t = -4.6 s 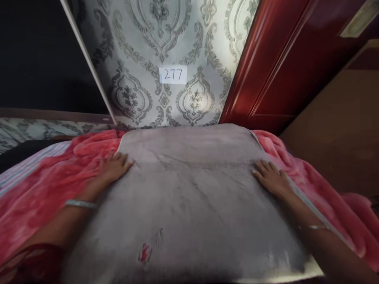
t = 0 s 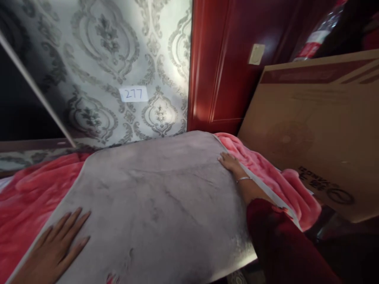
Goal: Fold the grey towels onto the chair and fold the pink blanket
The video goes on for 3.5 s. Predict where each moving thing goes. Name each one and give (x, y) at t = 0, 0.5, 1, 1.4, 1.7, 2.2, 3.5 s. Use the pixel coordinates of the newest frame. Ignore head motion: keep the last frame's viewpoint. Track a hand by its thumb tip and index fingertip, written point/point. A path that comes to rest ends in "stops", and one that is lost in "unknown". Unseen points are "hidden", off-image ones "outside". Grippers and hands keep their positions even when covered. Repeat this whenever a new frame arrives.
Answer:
left hand: (80, 243)/(84, 215) (83, 240)/(75, 218) (84, 232)/(81, 213) (107, 202)/(104, 190) (94, 195)/(93, 185) (111, 181)/(111, 172) (127, 195)/(129, 181)
right hand: (218, 158)/(219, 155) (178, 197)/(173, 184) (170, 228)/(164, 207) stops

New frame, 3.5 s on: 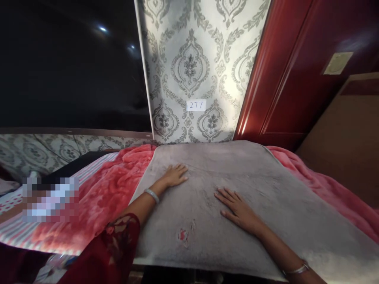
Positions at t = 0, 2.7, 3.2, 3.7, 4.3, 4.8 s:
grey towel: (214, 197) (218, 192) (213, 193) (212, 192) (207, 187) (201, 190)
left hand: (185, 177)/(185, 168) (153, 165)/(153, 163) (152, 162)/(152, 161) (157, 163)/(156, 161) (162, 159)/(160, 161) unknown

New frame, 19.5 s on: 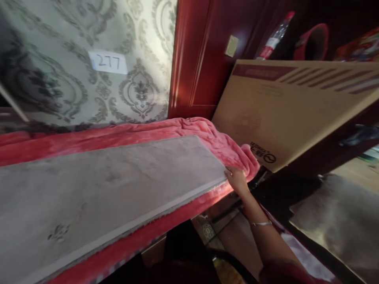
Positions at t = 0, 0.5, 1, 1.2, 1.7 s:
grey towel: (115, 188) (115, 187) (124, 190) stops
right hand: (225, 170)/(223, 167) (225, 168)/(228, 172) (184, 162)/(182, 153) (147, 162)/(144, 151) (161, 154)/(159, 147)

